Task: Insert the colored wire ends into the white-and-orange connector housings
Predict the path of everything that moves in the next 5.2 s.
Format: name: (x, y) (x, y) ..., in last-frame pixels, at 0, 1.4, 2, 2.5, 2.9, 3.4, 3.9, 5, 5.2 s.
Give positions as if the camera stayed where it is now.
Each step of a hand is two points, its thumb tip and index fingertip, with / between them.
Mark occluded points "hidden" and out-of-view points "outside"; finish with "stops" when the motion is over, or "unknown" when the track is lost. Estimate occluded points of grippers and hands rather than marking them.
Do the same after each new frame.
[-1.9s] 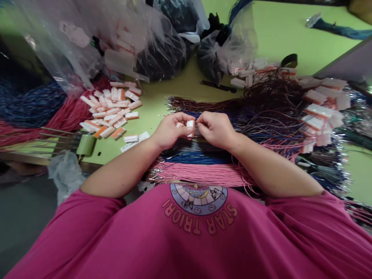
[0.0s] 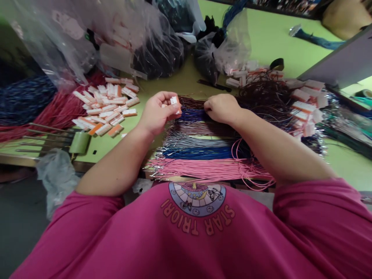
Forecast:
white-and-orange connector housing: (176, 105) (190, 124) (191, 124) (179, 111) (178, 109) (189, 122) stops
dark blue wire: (204, 109) (199, 119) (196, 120) hidden hidden hidden hidden hidden hidden
light brown wire: hidden hidden hidden hidden hidden (195, 131) (199, 124) stops
left hand: (181, 107)/(176, 98) (195, 128)/(192, 116) (196, 129)/(192, 121) (184, 115)/(182, 106) (181, 111)/(178, 101) (193, 125)/(192, 113) (194, 127)/(193, 116) stops
right hand: (210, 111)/(205, 113) (202, 121)/(196, 123) (197, 121)/(194, 126) (207, 120)/(205, 122) (203, 132)/(203, 134) (197, 133)/(192, 136) (201, 125)/(200, 130) (202, 125)/(202, 131) (200, 125)/(199, 129)

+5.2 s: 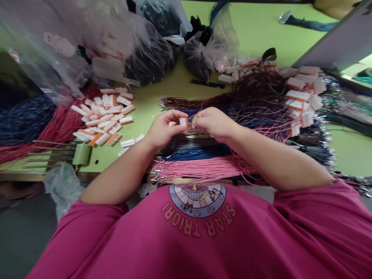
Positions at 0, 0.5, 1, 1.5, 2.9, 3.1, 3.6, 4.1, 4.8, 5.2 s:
white-and-orange connector housing: (184, 125) (184, 125) (175, 114) (175, 114) (183, 125) (183, 125) (183, 124) (185, 127) (180, 119) (181, 122)
gray wire: hidden hidden hidden (205, 125) (194, 123) (193, 124) (193, 124) (190, 128) hidden hidden
left hand: (189, 129)/(186, 118) (189, 128)/(187, 119) (177, 115)/(176, 105) (178, 117)/(178, 106) (187, 129)/(186, 117) (187, 129)/(185, 116) (187, 129)/(185, 117) (190, 132)/(187, 122) (182, 122)/(181, 111) (184, 124)/(183, 113)
right hand: (195, 125)/(194, 129) (189, 124)/(189, 131) (191, 141)/(194, 143) (211, 134)/(209, 136) (196, 126)/(191, 128) (196, 127)/(191, 129) (198, 128)/(196, 131) (192, 130)/(191, 133) (196, 155)/(197, 156) (207, 158)/(208, 165)

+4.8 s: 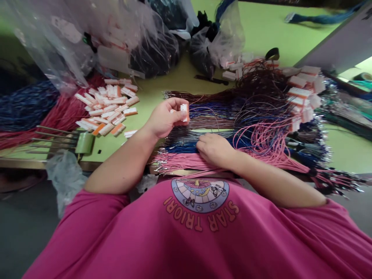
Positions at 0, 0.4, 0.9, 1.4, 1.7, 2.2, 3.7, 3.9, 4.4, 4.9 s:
white-and-orange connector housing: (185, 112) (186, 115) (188, 118) (189, 118) (190, 122) (191, 123) (189, 125) (189, 127) (187, 121) (186, 114)
blue wire: hidden (204, 148) (201, 138) (186, 149) (197, 149) (202, 125) (196, 128) (196, 128) (195, 124) hidden
left hand: (188, 115)/(186, 105) (189, 116)/(189, 106) (193, 122)/(191, 110) (192, 123)/(191, 112) (194, 126)/(193, 116) (194, 127)/(193, 114) (197, 125)/(196, 123) (197, 127)/(196, 125) (194, 120)/(192, 114) (189, 118)/(189, 106)
right hand: (199, 148)/(199, 151) (211, 151)/(211, 157) (210, 144)/(207, 149) (192, 154)/(191, 156) (205, 151)/(202, 156) (204, 128)/(197, 130) (195, 131)/(195, 136) (193, 132)/(194, 137) (201, 126)/(196, 127) (206, 166)/(209, 171)

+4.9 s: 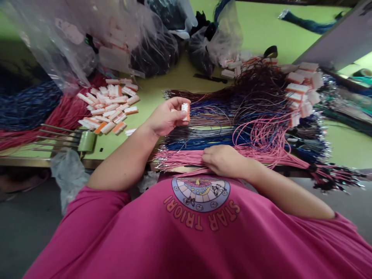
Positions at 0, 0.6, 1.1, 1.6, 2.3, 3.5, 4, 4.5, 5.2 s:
white-and-orange connector housing: (185, 112) (187, 114) (189, 115) (189, 115) (191, 119) (337, 60) (307, 108) hidden hidden
pink wire: hidden (174, 153) (201, 123) (197, 122) (196, 127) hidden hidden hidden hidden
left hand: (189, 116)/(188, 103) (192, 119)/(190, 105) (193, 121)/(192, 106) (193, 122)/(191, 108) (196, 125)/(192, 113) (191, 133)/(201, 126) (193, 119)/(195, 113) (189, 122)/(185, 106) (192, 118)/(187, 109)
right hand: (206, 163)/(209, 167) (180, 156)/(176, 158) (204, 126)/(200, 126) (201, 125)/(198, 130) (199, 127)/(198, 132) (323, 75)/(326, 83) (299, 122)/(297, 119) unknown

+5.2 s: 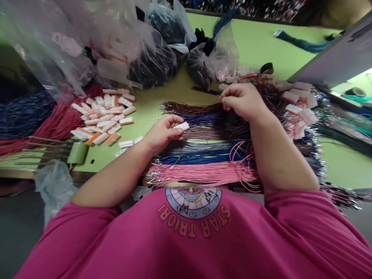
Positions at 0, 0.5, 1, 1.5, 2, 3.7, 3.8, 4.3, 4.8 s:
white-and-orange connector housing: (181, 126) (184, 131) (184, 131) (187, 133) (172, 116) (174, 118) (175, 118) (184, 132) (185, 133)
dark brown wire: (220, 97) (192, 126) (193, 125) (191, 127) hidden hidden hidden hidden hidden
dark blue wire: hidden hidden hidden hidden hidden (220, 110) (213, 128) (193, 127) (194, 128)
left hand: (187, 133)/(182, 123) (189, 133)/(185, 122) (190, 134)/(185, 124) (192, 136)/(189, 128) (178, 118)/(174, 109) (179, 120)/(176, 111) (179, 121)/(175, 111) (189, 136)/(187, 123) (191, 136)/(187, 125)
right hand: (220, 101)/(213, 102) (194, 127)/(188, 129) (194, 126)/(194, 130) (190, 127)/(190, 131) (208, 108)/(202, 110) (226, 111)/(217, 113) (220, 128)/(210, 133) (197, 127)/(191, 130) (195, 129)/(194, 131)

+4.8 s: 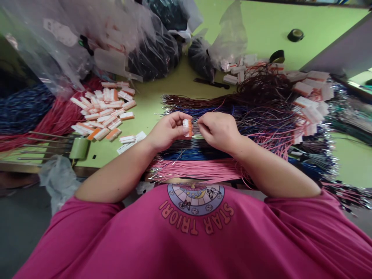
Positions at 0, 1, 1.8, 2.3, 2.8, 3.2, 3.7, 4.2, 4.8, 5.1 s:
white-and-orange connector housing: (187, 128) (189, 129) (174, 110) (175, 111) (177, 113) (179, 119) (179, 117) (187, 129) stops
light brown wire: hidden hidden hidden (206, 125) (205, 122) (195, 120) (203, 144) (196, 125) (196, 127) (194, 129)
left hand: (193, 131)/(189, 120) (197, 132)/(193, 123) (178, 112)/(176, 102) (177, 113)/(176, 103) (180, 116)/(179, 106) (183, 121)/(183, 112) (183, 121)/(183, 110) (192, 133)/(191, 120) (195, 133)/(191, 122) (195, 136)/(192, 126)
right hand: (198, 124)/(197, 126) (194, 126)/(193, 129) (205, 126)/(204, 128) (207, 127)/(205, 127) (208, 123)/(205, 126) (197, 120)/(195, 124) (211, 144)/(200, 144) (201, 126)/(195, 125) (200, 130)/(200, 134) (195, 132)/(195, 133)

